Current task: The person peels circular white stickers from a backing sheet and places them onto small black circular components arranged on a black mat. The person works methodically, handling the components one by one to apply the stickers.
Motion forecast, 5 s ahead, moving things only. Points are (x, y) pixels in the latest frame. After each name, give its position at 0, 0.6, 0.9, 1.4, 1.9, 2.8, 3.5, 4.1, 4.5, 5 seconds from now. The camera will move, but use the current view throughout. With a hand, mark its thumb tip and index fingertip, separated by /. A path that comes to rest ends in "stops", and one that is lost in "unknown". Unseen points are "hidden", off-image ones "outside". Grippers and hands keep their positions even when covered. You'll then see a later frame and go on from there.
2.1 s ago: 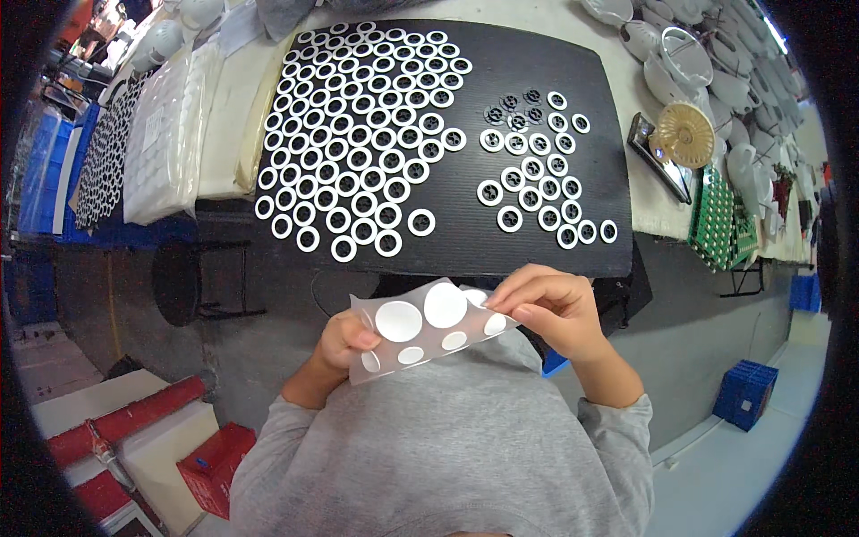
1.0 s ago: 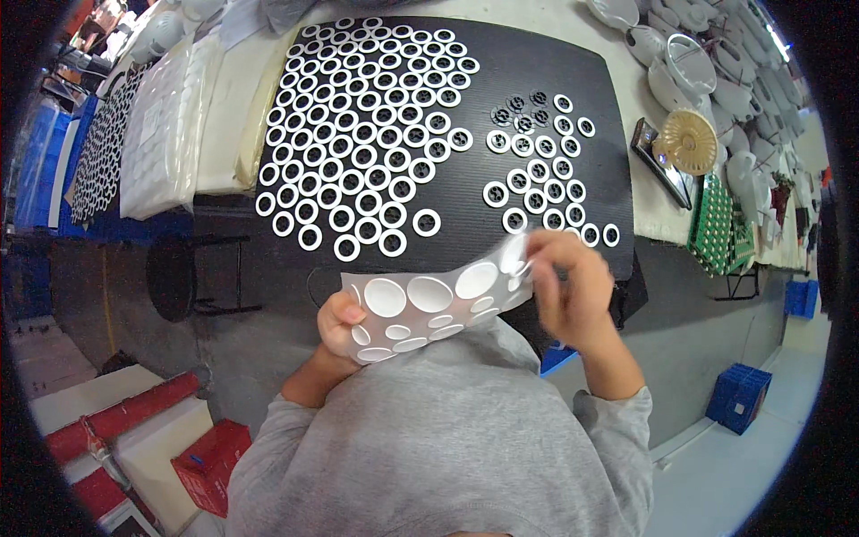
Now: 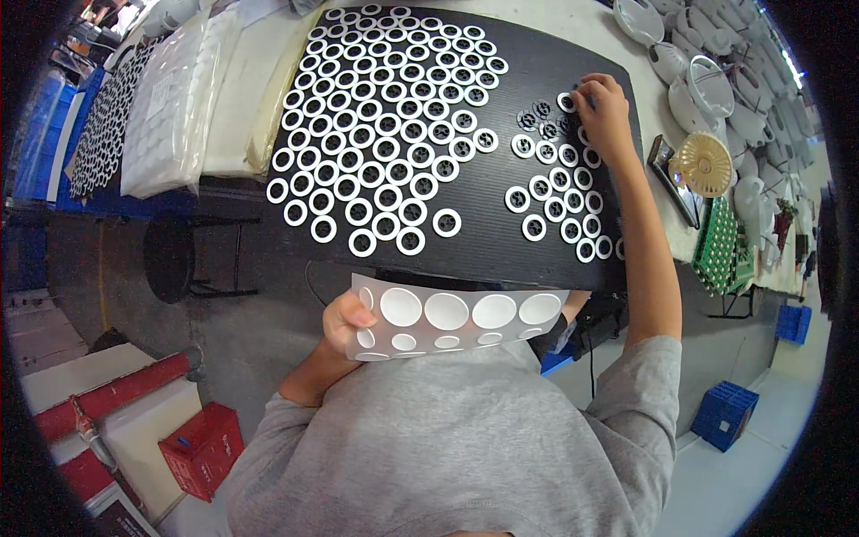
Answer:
translucent sticker backing sheet: (456, 320) (450, 295) (440, 296) (462, 326) (457, 332) (462, 343) (467, 344) (468, 359) (480, 346) (471, 344)
white ring sticker: (587, 101) (569, 103) stops
white ring sticker: (540, 309) (527, 261) (513, 255) (507, 290) (513, 303) (514, 313) (519, 313) (525, 337) (559, 263) (580, 123)
white ring sticker: (494, 310) (483, 269) (482, 261) (470, 309) (470, 322) (482, 340) (482, 339) (489, 358) (485, 343) (480, 348)
white ring sticker: (447, 311) (437, 276) (440, 270) (428, 332) (425, 340) (435, 358) (436, 362) (442, 366) (439, 357) (433, 357)
white ring sticker: (400, 306) (394, 282) (394, 280) hidden hidden hidden hidden hidden hidden hidden
left hand: (358, 314)/(401, 295) (353, 300)/(406, 264) (358, 300)/(423, 265) (385, 360)/(450, 327) (385, 361)/(451, 325) (401, 389)/(480, 338) (396, 393)/(481, 335) (400, 394)/(489, 351) (402, 389)/(488, 343) (397, 386)/(479, 344)
right hand: (575, 95)/(579, 92) (561, 185)/(568, 169) (517, 291)/(518, 254) (530, 285)/(523, 288) (533, 300)/(531, 292) (531, 298)/(520, 298) (538, 309)/(535, 297) (539, 327)/(538, 321) (568, 254)/(575, 249) (580, 121)/(587, 121)

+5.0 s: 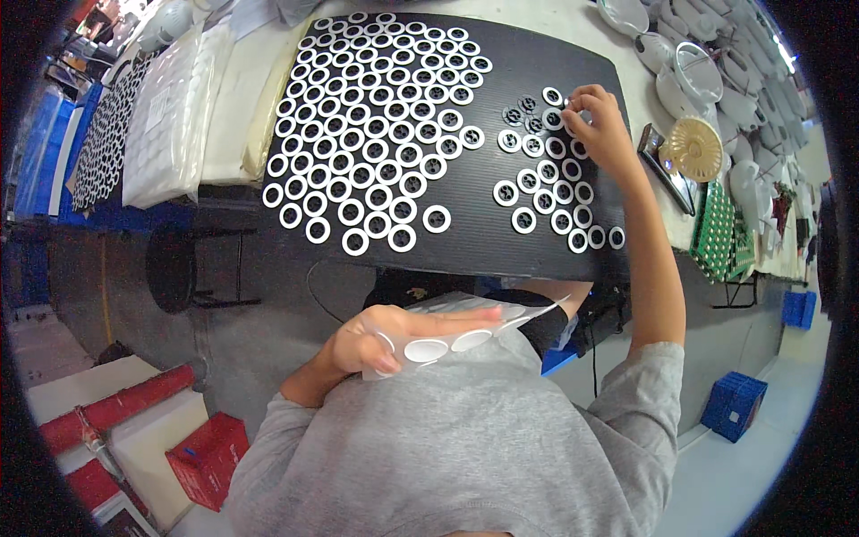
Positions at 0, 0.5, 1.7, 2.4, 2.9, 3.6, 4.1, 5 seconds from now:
translucent sticker backing sheet: (463, 336) (462, 335) (431, 319) (454, 325) (456, 313) (458, 313) (453, 295) (470, 317)
white ring sticker: (472, 340) (475, 340) (498, 293) (510, 291) (552, 116) (540, 120) stops
white ring sticker: (425, 350) (430, 348) (469, 295) (485, 309) (471, 307) (473, 307) (462, 282) (497, 271)
white ring sticker: hidden hidden (422, 305) (444, 325) (429, 323) (433, 321) (423, 297) (451, 318)
left hand: (391, 379)/(472, 337) (387, 375)/(478, 337) (390, 328)/(426, 298) (410, 358)/(454, 319) (390, 354)/(442, 310) (396, 350)/(446, 311) (388, 329)/(419, 301) (420, 356)/(448, 330)
right hand: (567, 114)/(574, 113) (565, 112)/(569, 112) (501, 314)/(503, 291) (521, 286)/(518, 284) (551, 122)/(555, 121) (555, 116)/(559, 118) (542, 148)/(551, 139) (511, 252)/(514, 245)

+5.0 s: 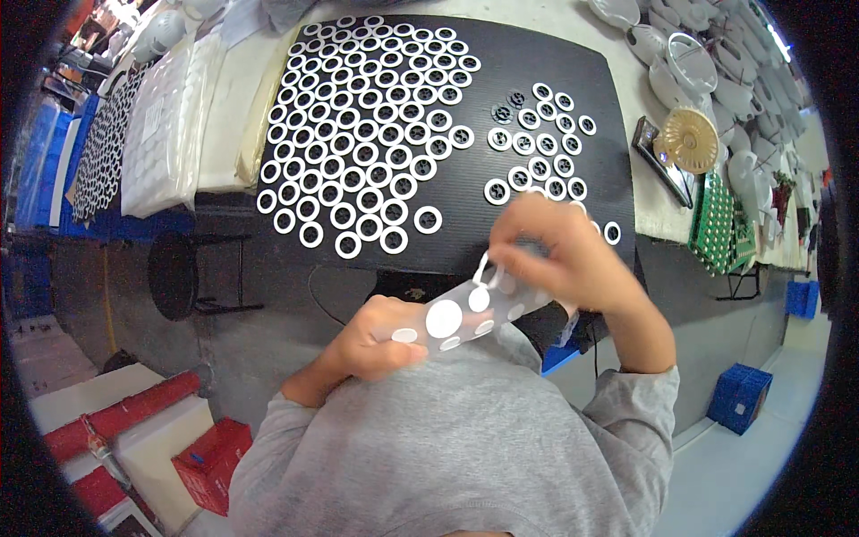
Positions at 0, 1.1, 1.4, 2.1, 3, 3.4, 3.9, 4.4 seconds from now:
translucent sticker backing sheet: (463, 317) (461, 321) (461, 320) (467, 312) (460, 289) (449, 302) (491, 312) (489, 318)
white ring sticker: (489, 270) (502, 112) (503, 110) (496, 106) stops
white ring sticker: (444, 318) (440, 323) (440, 323) (444, 304) (454, 283) (451, 286) (524, 140) (521, 98)
left hand: (414, 356)/(442, 330) (407, 353)/(446, 319) (408, 354)/(448, 318) (419, 325)/(443, 303) (447, 299)/(441, 310) (442, 298)/(433, 315) (443, 309)/(452, 313) (442, 318)/(452, 325)
right hand: (503, 251)/(505, 244) (514, 104)/(523, 105) (515, 103)/(523, 103) (502, 197)/(501, 168) (464, 307)/(467, 289) (467, 307)/(470, 293) (531, 158)/(536, 149) (534, 91)/(541, 89)

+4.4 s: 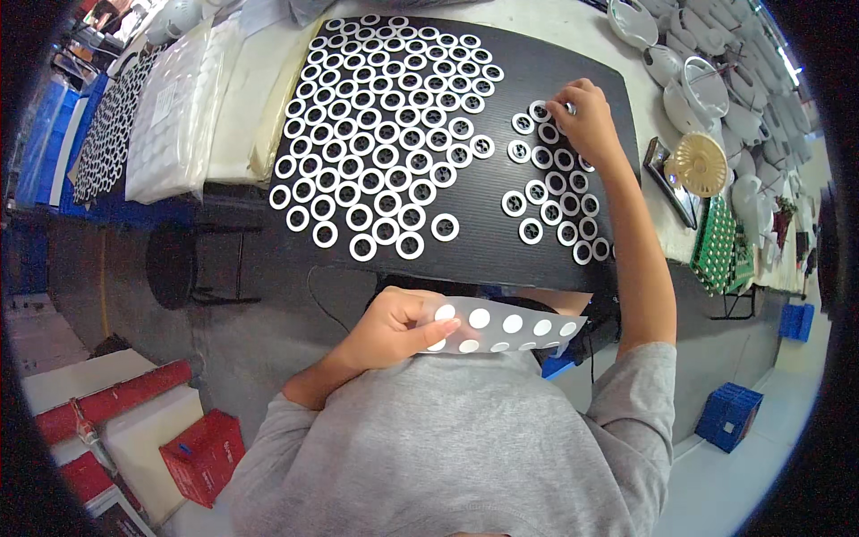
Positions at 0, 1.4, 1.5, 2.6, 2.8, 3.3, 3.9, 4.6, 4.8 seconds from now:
black disc with white ring: (514, 204) (514, 204) (514, 204) (502, 188) (497, 165) hidden hidden hidden hidden
black disc with white ring: (530, 231) (530, 231) (530, 231) (526, 199) (500, 189) stops
black disc with white ring: (518, 150) (518, 150) (518, 150) (513, 144) (503, 127) hidden hidden hidden hidden
black disc with white ring: (536, 192) (536, 192) (536, 192) (522, 173) (515, 148) hidden hidden hidden hidden
right hand: (552, 105)/(558, 103) (547, 101)/(561, 86) (535, 106)/(552, 79) (511, 212)/(539, 144) (522, 186)/(544, 125) (541, 136)/(578, 97) (520, 99)/(537, 62) (486, 74)/(502, 35) (478, 75)/(491, 30)

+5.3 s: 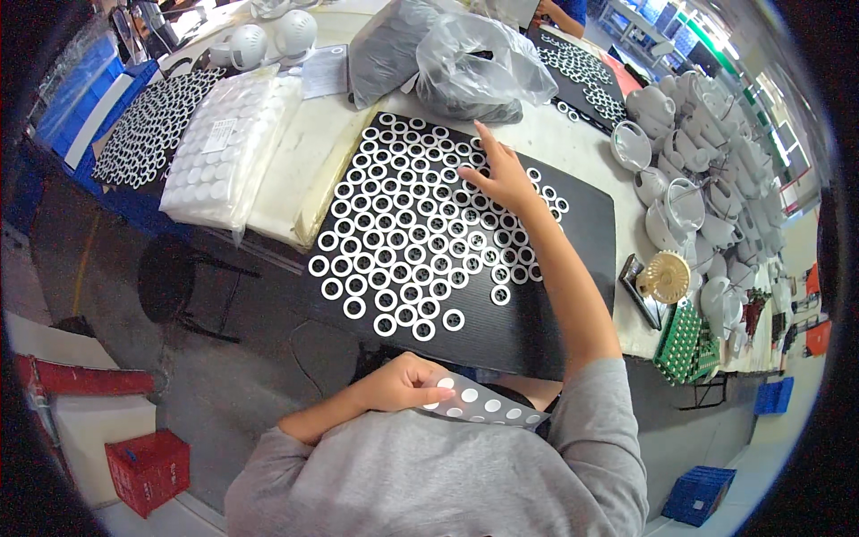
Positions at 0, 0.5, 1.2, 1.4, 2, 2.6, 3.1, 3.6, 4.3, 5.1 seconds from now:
left hand: (445, 396)/(442, 398) (449, 398)/(447, 398) (448, 395)/(453, 395) (446, 395)/(453, 394) (447, 394)/(455, 394) (447, 393)/(449, 392) (450, 393)/(438, 396) (452, 392)/(448, 392) (449, 390)/(437, 394) (458, 396)/(461, 395)
right hand: (461, 171)/(480, 124) (506, 198)/(531, 173) (469, 169)/(486, 138) (462, 168)/(478, 135) (499, 180)/(521, 150) (519, 199)/(545, 172) (519, 194)/(551, 169) (508, 186)/(530, 165) (470, 173)/(490, 150) (515, 219)/(540, 187)

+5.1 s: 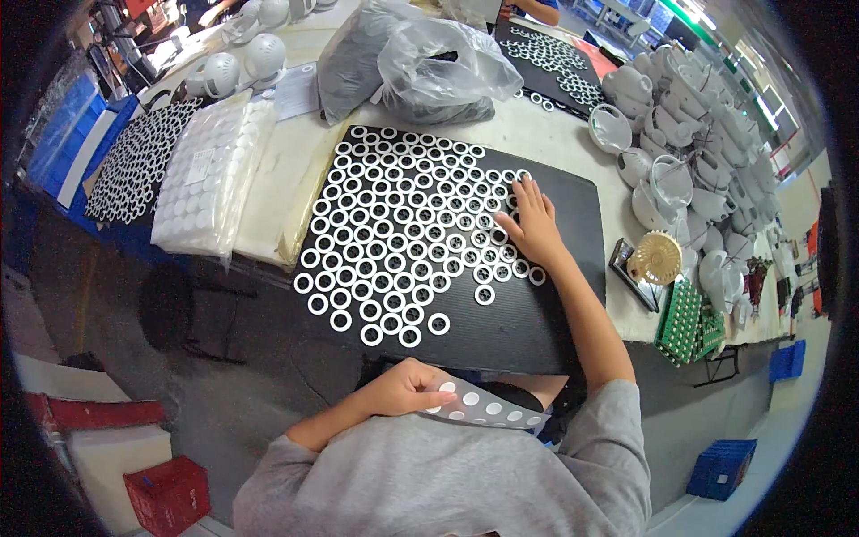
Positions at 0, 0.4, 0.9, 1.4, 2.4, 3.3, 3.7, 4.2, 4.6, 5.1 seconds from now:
right hand: (496, 217)/(519, 182) (490, 193)/(503, 164) (500, 194)/(508, 175) (485, 177)/(497, 157) (539, 257)/(541, 227) (518, 190)/(520, 169) (517, 204)/(519, 191) (533, 218)/(531, 208) (524, 207)/(527, 196) (517, 180)/(527, 168)

